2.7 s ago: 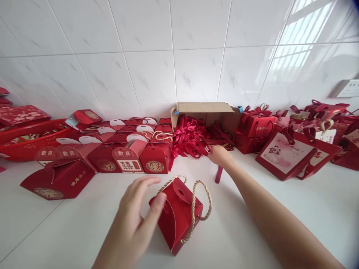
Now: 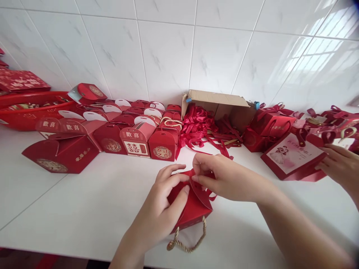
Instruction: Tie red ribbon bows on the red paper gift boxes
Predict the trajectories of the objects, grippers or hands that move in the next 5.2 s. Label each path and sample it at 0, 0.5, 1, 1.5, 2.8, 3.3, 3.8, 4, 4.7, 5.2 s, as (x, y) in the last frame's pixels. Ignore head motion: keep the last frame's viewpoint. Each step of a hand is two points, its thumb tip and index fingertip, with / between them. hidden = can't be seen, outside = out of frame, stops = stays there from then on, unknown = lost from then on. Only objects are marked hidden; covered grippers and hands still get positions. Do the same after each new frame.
red gift box with rope handles: (190, 202) (189, 202) (187, 200) (189, 196) (192, 199) (195, 200) (197, 197) (196, 200) stops
red satin ribbon: (211, 194) (212, 197) (223, 165) (217, 208) (205, 224) (189, 207) (194, 188) (196, 181) (199, 182) (200, 181)
left hand: (186, 185)/(196, 179) (185, 185)/(192, 192) (179, 200)/(172, 197) (167, 183)/(163, 187) (178, 191)/(173, 180) (149, 175)/(148, 181) unknown
right hand: (200, 179)/(203, 179) (195, 174)/(192, 173) (250, 137)/(239, 148) (219, 150)/(213, 160) (186, 187)/(189, 196) (190, 180)/(193, 191) (221, 193)/(212, 181) (218, 191)/(219, 194) (229, 182)/(231, 186) (226, 195)/(222, 188)

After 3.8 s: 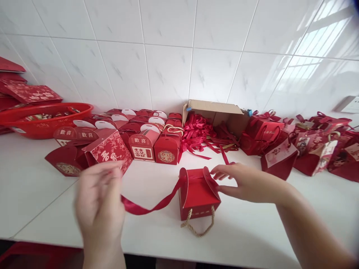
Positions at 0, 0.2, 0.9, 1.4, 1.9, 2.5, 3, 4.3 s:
red gift box with rope handles: (199, 194) (198, 196) (197, 197) (197, 197) (197, 197) (197, 197) (196, 198) (203, 218)
red satin ribbon: (196, 183) (198, 178) (200, 178) (201, 178) (197, 177) (193, 173) (192, 177) (214, 184)
right hand: (219, 187)/(212, 178) (217, 186)/(218, 189) (226, 178)/(227, 182) (225, 192)/(221, 186) (221, 179)/(208, 183) (218, 177)/(222, 186) (209, 175)/(216, 186) (267, 157)/(261, 162)

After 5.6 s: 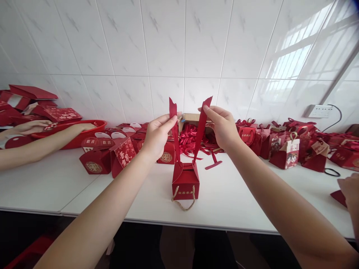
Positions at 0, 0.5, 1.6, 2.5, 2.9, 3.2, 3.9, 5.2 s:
red satin ribbon: (196, 149) (196, 150) (189, 144) (187, 173) (187, 172) (189, 172) (193, 170) (190, 163)
left hand: (179, 116)/(181, 113) (181, 113)/(187, 118) (173, 127)/(172, 122) (182, 169)/(183, 164) (182, 171)/(179, 164) (183, 172)/(177, 172) (184, 167)/(179, 164) (185, 155)/(185, 158)
right hand: (204, 106)/(199, 112) (199, 108)/(198, 113) (206, 128)/(201, 128) (190, 177)/(188, 159) (189, 173)/(187, 163) (195, 168)/(202, 176) (205, 164)/(210, 172) (193, 163)/(193, 166)

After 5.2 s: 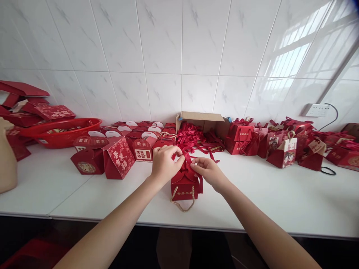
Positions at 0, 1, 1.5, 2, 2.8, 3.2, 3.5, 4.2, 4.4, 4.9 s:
red gift box with rope handles: (186, 184) (186, 184) (183, 187) (183, 188) (183, 188) (183, 188) (182, 190) (184, 197) stops
red satin ribbon: (187, 163) (181, 165) (183, 164) (182, 168) (180, 170) (182, 171) (184, 173) (188, 183) stops
left hand: (181, 155)/(181, 158) (172, 167)/(168, 169) (185, 153)/(186, 155) (178, 160)/(175, 166) (180, 168)/(179, 167) (179, 168)/(180, 168) (181, 169)/(180, 166) (183, 176)/(186, 177) stops
right hand: (189, 164)/(189, 166) (186, 163)/(185, 169) (181, 168)/(181, 175) (183, 163)/(182, 173) (182, 169)/(180, 168) (185, 169)/(182, 171) (181, 170)/(181, 178) (191, 172)/(187, 179) (193, 174)/(189, 167) (191, 174)/(186, 163)

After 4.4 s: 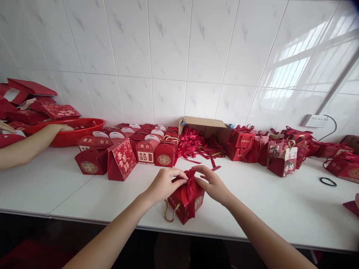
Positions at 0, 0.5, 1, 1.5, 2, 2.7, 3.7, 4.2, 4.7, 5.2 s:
red satin ribbon: (190, 185) (189, 186) (188, 187) (189, 186) (188, 186) (186, 193) (185, 194) (184, 194) (185, 195) (190, 186)
left hand: (186, 180)/(189, 181) (185, 180)/(188, 182) (185, 181)/(188, 183) (184, 181)/(187, 183) (185, 181)/(188, 184) (182, 187)/(182, 185) (185, 185)/(186, 185) (189, 186)/(184, 190) (189, 180)/(178, 181) (191, 180)/(184, 181)
right hand: (196, 179)/(192, 171) (194, 178)/(190, 167) (197, 179)/(188, 172) (199, 180)/(197, 183) (194, 178)/(190, 175) (198, 187)/(185, 193) (197, 186)/(185, 196) (198, 186)/(185, 196) (197, 189)/(185, 197) (197, 181)/(192, 182)

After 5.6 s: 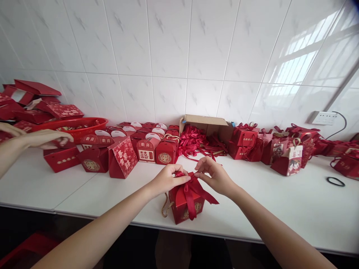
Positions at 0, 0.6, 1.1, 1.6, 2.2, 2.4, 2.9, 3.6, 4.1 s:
left hand: (192, 177)/(185, 181) (192, 185)/(185, 181) (192, 185)/(184, 180) (193, 178)/(183, 181) (193, 185)/(181, 183) (192, 176)/(179, 181) (191, 187)/(180, 187) (192, 184)/(180, 187) (192, 187)/(179, 189)
right hand: (195, 175)/(198, 170) (193, 176)/(197, 175) (195, 174)/(199, 179) (196, 173)/(200, 178) (198, 173)/(206, 178) (197, 173)/(206, 178) (199, 176)/(207, 182) stops

